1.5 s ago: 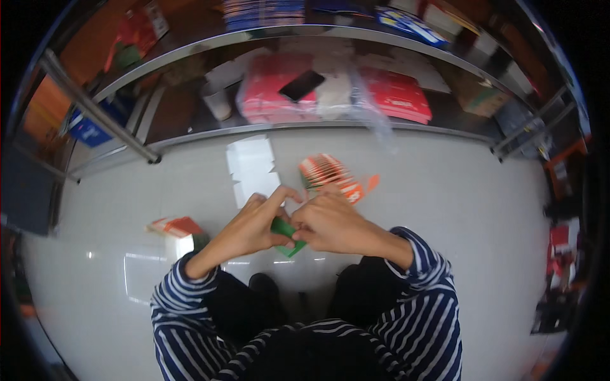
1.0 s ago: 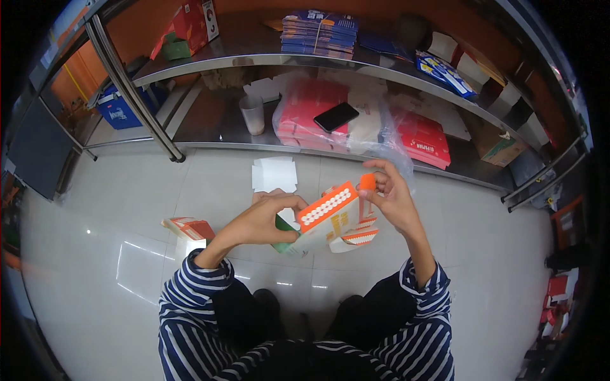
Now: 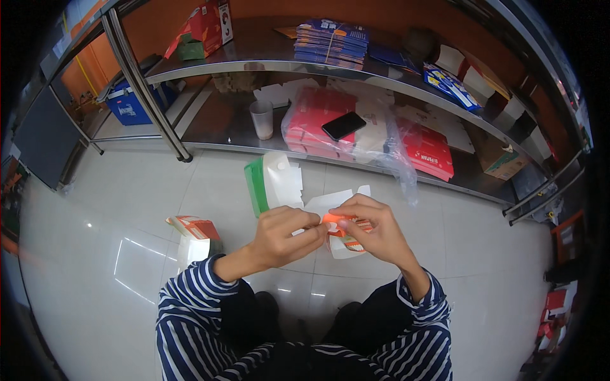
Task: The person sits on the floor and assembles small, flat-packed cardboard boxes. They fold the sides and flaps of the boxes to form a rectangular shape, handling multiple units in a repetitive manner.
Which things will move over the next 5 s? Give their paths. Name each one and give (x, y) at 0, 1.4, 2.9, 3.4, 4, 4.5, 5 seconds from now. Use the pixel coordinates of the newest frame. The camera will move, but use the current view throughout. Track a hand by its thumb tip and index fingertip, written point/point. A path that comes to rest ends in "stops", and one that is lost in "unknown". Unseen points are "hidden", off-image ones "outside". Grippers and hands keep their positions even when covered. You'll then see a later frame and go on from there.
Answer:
orange, green and white cardboard food box: (305, 205) (325, 199) (330, 191) (337, 208) (312, 233) (315, 208) (328, 219)
left hand: (320, 232)/(323, 230) (297, 197)/(306, 174) (315, 243)/(328, 221) (318, 204)/(312, 170) (301, 179)/(304, 177) (282, 165)/(284, 168) (321, 215)/(324, 196)
right hand: (344, 225)/(333, 216) (368, 189)/(380, 159) (338, 232)/(335, 224) (339, 211)/(346, 203) (345, 212)/(341, 202) (333, 221)/(341, 199) (349, 209)/(344, 207)

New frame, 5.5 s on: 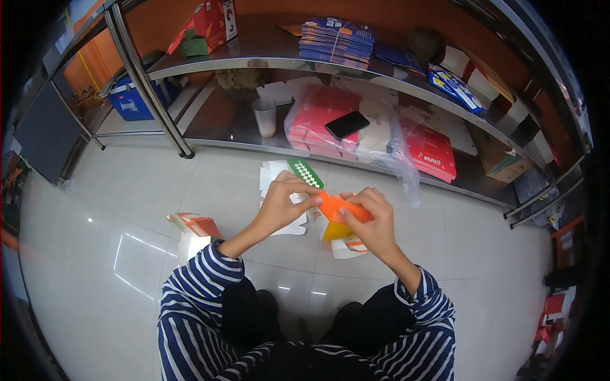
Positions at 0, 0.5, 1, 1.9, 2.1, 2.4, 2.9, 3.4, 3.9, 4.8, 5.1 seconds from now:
orange, green and white cardboard food box: (329, 205) (324, 200) (317, 202) (319, 200) (319, 199) (317, 193) (344, 224) (354, 226) (338, 227) (370, 256) (362, 242)
left hand: (319, 203)/(319, 191) (319, 219)/(323, 213) (315, 225)/(322, 222) (312, 244)/(321, 227) (311, 243)/(320, 231) (316, 227)/(322, 220) (307, 240)/(311, 239) (315, 244)/(321, 238) (332, 198)/(329, 190) (375, 227)/(372, 210) (374, 217)/(371, 211)
right hand: (343, 212)/(348, 206) (334, 227)/(335, 222) (331, 233)/(328, 228) (332, 235)/(328, 227) (331, 233)/(326, 227) (325, 226)/(333, 220) (377, 179)/(374, 167) (379, 178)/(371, 168) (366, 192)/(364, 186) (409, 259)/(402, 252) (402, 245)/(394, 240)

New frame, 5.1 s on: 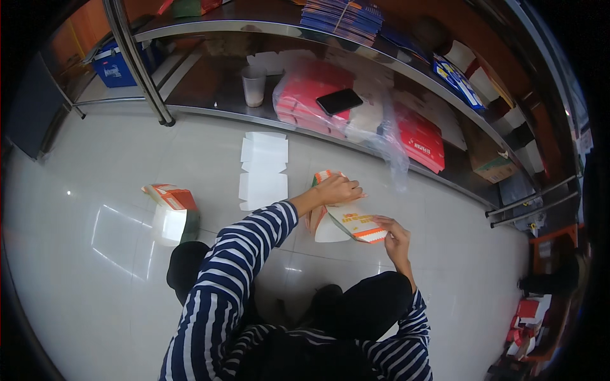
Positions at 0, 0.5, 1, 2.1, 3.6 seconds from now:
orange, green and white cardboard food box: (347, 225) (335, 217) (329, 217) (336, 224) hidden
orange, green and white cardboard food box: (264, 171) (264, 171) (264, 171) (260, 181) (314, 192)
left hand: (361, 200)/(358, 194) (360, 202)/(354, 193) (335, 180)/(337, 169) (258, 162)/(254, 156) (296, 213)/(311, 196)
right hand: (388, 232)/(380, 226) (362, 218)/(368, 213) (316, 224)/(313, 217) (348, 246)/(336, 233) (324, 217)/(329, 211)

